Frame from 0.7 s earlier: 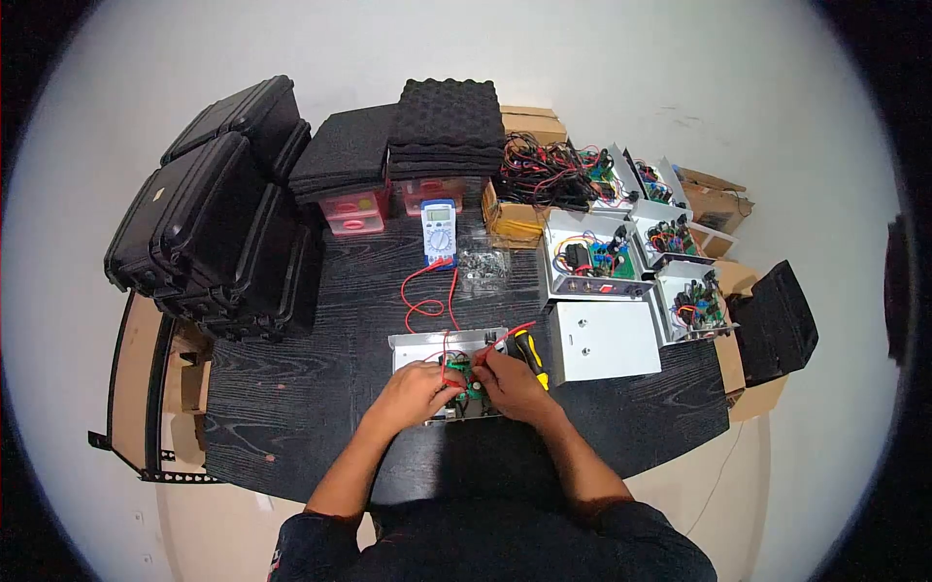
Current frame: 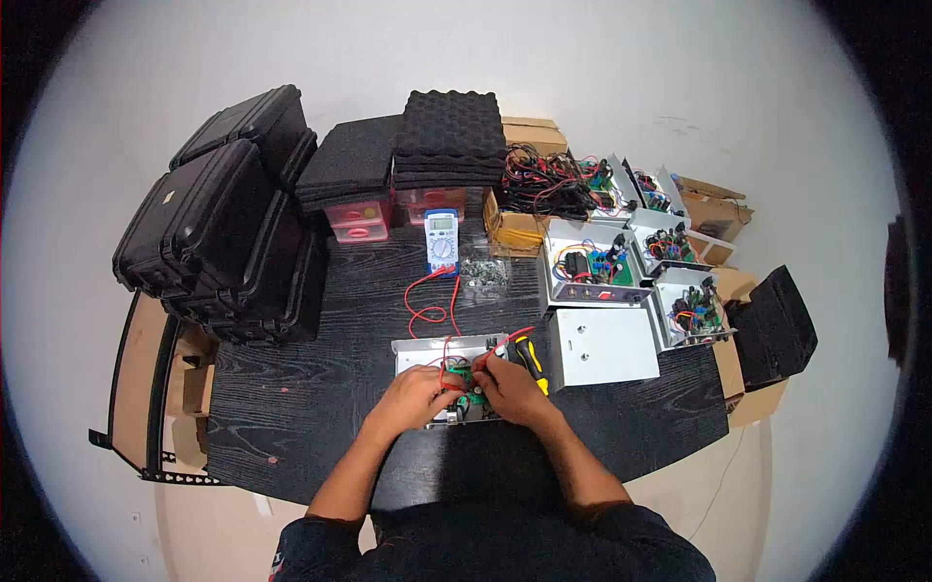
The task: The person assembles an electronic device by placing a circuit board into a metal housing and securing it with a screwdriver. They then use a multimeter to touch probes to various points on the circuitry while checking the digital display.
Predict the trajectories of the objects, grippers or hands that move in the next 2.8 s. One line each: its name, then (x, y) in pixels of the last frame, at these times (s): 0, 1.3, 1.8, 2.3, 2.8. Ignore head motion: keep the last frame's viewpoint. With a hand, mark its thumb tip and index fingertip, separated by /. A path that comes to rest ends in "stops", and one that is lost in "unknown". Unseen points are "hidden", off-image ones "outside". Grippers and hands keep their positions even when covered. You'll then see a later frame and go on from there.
red multimeter probe with lead: (443, 371) (404, 320) stops
red multimeter probe with lead: (485, 356) (492, 297) (487, 302) stops
left hand: (459, 395)/(456, 389) (381, 305)/(395, 297) (391, 311)/(391, 296) (421, 340)/(422, 337) (431, 344)/(427, 338)
right hand: (478, 375)/(478, 371) (516, 313)/(504, 303) (512, 328)/(498, 310) (506, 362)/(496, 331) (507, 373)/(501, 336)

